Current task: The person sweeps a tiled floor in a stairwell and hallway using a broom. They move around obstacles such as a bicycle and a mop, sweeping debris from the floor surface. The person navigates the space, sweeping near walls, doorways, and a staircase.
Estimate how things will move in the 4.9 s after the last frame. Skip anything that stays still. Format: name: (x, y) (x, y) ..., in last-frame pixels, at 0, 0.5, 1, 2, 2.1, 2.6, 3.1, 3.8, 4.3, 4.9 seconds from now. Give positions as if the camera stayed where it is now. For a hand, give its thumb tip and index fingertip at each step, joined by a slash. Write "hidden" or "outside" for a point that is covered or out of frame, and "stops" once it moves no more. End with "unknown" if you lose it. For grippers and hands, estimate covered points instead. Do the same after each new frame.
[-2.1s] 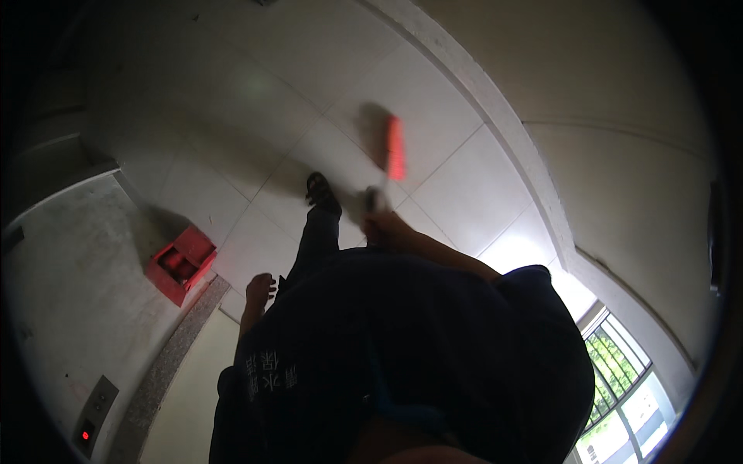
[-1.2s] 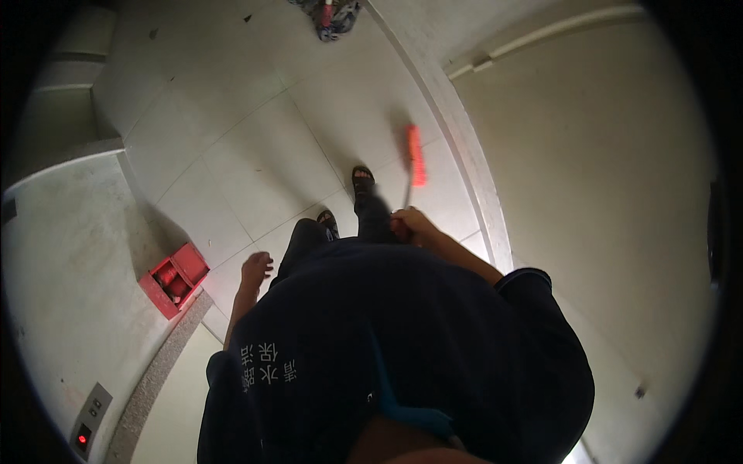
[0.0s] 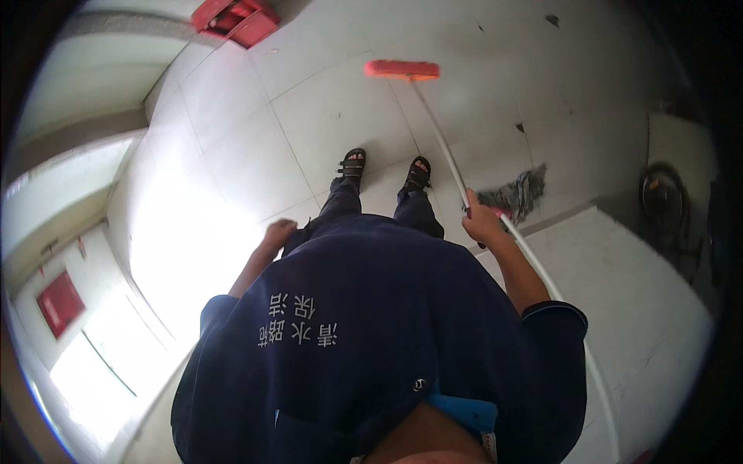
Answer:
broom with red-orange head and metal handle: (410, 77) (265, 116) (408, 50) (358, 1) outside (289, 48) (390, 71) outside outside outside
left hand: (295, 223)/(293, 223) (346, 262)/(346, 263) (309, 226)/(312, 226) (321, 144)/(327, 149) (317, 139)/(321, 144) (315, 195)/(318, 198) (367, 184)/(368, 188) (401, 102)/(400, 110) (354, 24)/(355, 32) outside
right hand: (469, 217)/(469, 192) (344, 115)/(331, 111) (519, 50)/(509, 42) (484, 6)/(476, 1) (517, 6)/(509, 1) (429, 46)/(419, 40) (519, 74)/(507, 65) outside outside outside

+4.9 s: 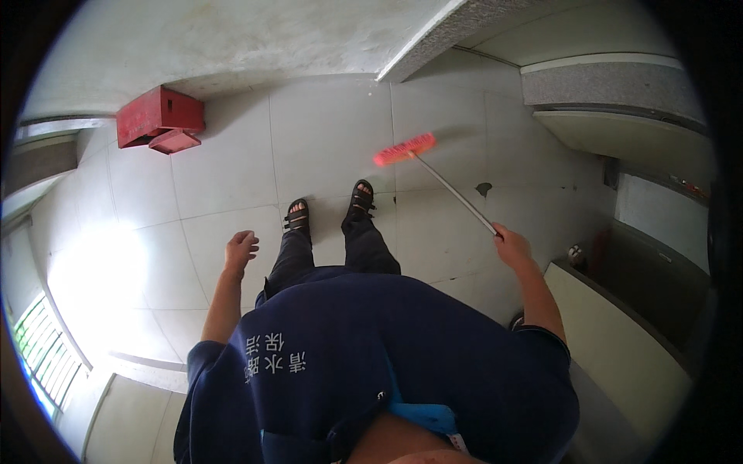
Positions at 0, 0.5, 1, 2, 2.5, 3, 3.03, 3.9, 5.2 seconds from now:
broom with red-orange head and metal handle: (411, 152) (382, 112) (407, 106) (476, 78) (454, 83) (503, 108) (506, 107) (469, 85) (539, 204)
left hand: (252, 236)/(254, 236) (292, 235)/(291, 236) (298, 226)/(294, 227) (356, 102)/(349, 106) (406, 105)/(397, 109) (445, 128)/(437, 132) (446, 126)/(438, 130) (435, 123)/(426, 127) (472, 118)/(464, 120)
right hand: (497, 236)/(494, 225) (462, 195)/(458, 186) (465, 205)/(463, 193) (503, 173)/(502, 161) (514, 178)/(508, 169) (549, 198)/(546, 190) (553, 198)/(550, 189) (530, 160)/(524, 152) (564, 270)/(565, 262)

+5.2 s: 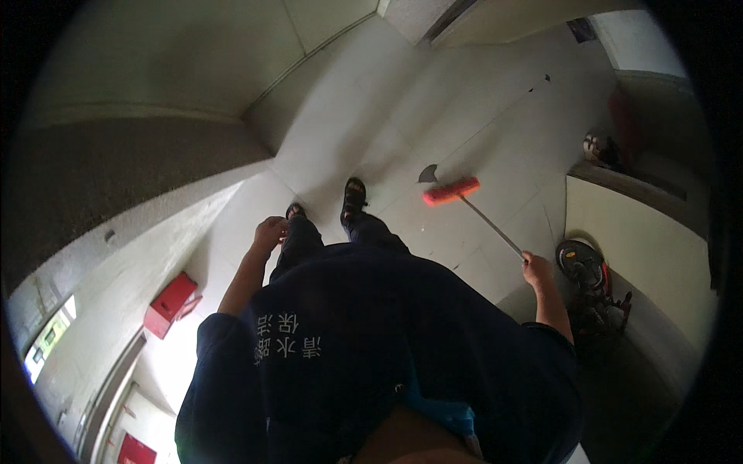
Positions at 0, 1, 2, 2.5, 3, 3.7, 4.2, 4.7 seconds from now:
broom with red-orange head and metal handle: (459, 194) (467, 130) (553, 118) (580, 57) (586, 109) (587, 27) (595, 123) (618, 95)
left hand: (284, 222)/(286, 222) (289, 116)/(287, 121) (466, 60)/(458, 63) (492, 37)/(485, 39) (497, 27)/(490, 29) (638, 57)/(634, 57) unknown
right hand: (525, 261)/(525, 247) (517, 222)/(518, 216) (575, 206)/(573, 203) (594, 127)/(593, 123) (613, 170)/(613, 166) (600, 76)/(597, 73) (622, 176)/(618, 180) (644, 140)/(640, 145)

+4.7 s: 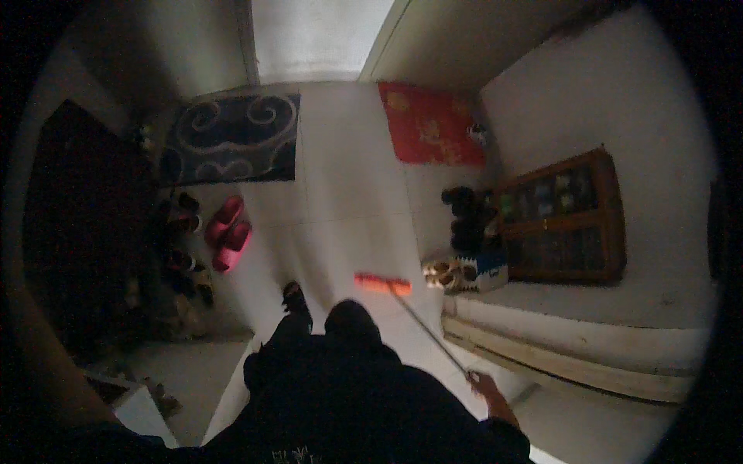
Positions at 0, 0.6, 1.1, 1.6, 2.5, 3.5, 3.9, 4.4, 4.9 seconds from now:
broom with red-orange head and metal handle: (389, 287) (347, 76) (331, 117) (394, 247) (411, 223) (318, 201) (401, 275) (420, 260) (429, 338)
left hand: (276, 250)/(274, 237) (275, 185)/(272, 178) (264, 80)/(264, 67) (300, 195)/(298, 189) (290, 266)/(286, 268) (245, 270)/(243, 274) (275, 237)/(272, 241) (333, 270)/(330, 273) (348, 312)/(342, 309)
right hand: (465, 378)/(467, 374) (371, 127)/(371, 129) (387, 206)/(386, 190) (437, 335)/(440, 327) (416, 317)/(418, 313) (382, 289)/(379, 273) (449, 334)/(447, 329) (430, 341)/(431, 336) (422, 412)/(425, 409)

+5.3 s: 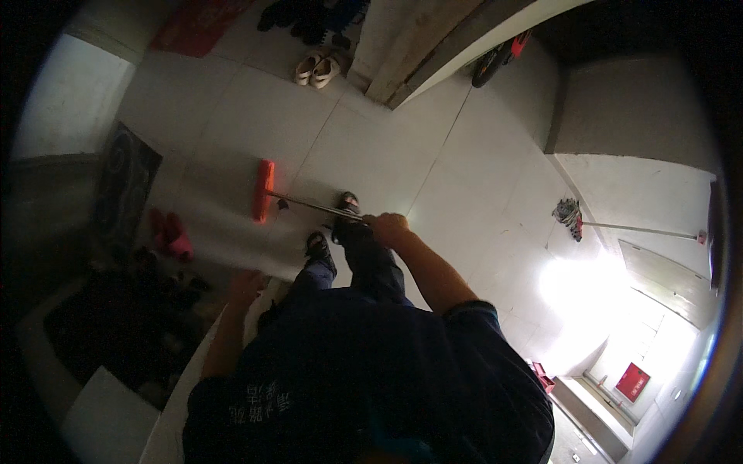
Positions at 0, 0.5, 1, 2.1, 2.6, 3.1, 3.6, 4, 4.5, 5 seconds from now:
broom with red-orange head and metal handle: (268, 191) (464, 170) (506, 196) (556, 300) (552, 292) (582, 299) (553, 340) (554, 302) (583, 319) (565, 277)
left hand: (261, 273)/(260, 273) (289, 260)/(287, 262) (395, 177)/(388, 178) (519, 142)/(513, 140) (554, 176)/(548, 173) (577, 186)/(572, 184) (570, 202)/(565, 197) (578, 229)/(573, 224) (584, 215)/(580, 210) (583, 172)/(580, 169)
right hand: (383, 231)/(374, 220) (540, 226)/(536, 220) (500, 326)/(501, 329) (527, 315)/(521, 322) (541, 283)/(535, 287) (571, 313)/(562, 315) (542, 328)/(540, 330) (543, 314)/(538, 315) (565, 315)/(563, 316) (543, 285)/(543, 288)

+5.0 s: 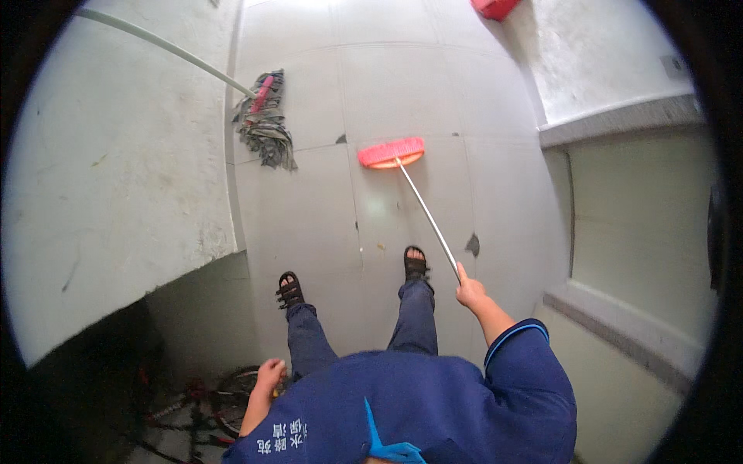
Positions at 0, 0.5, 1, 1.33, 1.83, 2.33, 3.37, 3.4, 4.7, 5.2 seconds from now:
broom with red-orange head and metal handle: (396, 159) (386, 266) (455, 255) (338, 318) (328, 294) (256, 318) (343, 336) (380, 340) (213, 365) (239, 388)
left hand: (282, 363)/(283, 362) (212, 332)/(213, 331) (190, 337)/(191, 335) (163, 319)/(165, 315) (164, 333)/(166, 331) (162, 343)/(164, 341) (161, 329)/(162, 327) (161, 333)/(162, 330) (122, 298)/(124, 294) (128, 322)/(130, 319)
right hand: (460, 289)/(460, 264) (410, 398)/(426, 378) (409, 324)/(424, 311) (289, 407)/(305, 396) (293, 376)/(309, 365) (261, 424)/(270, 409) (308, 423)/(320, 418) (322, 415)/(331, 412) (179, 409)/(194, 410) (188, 399)/(204, 400)

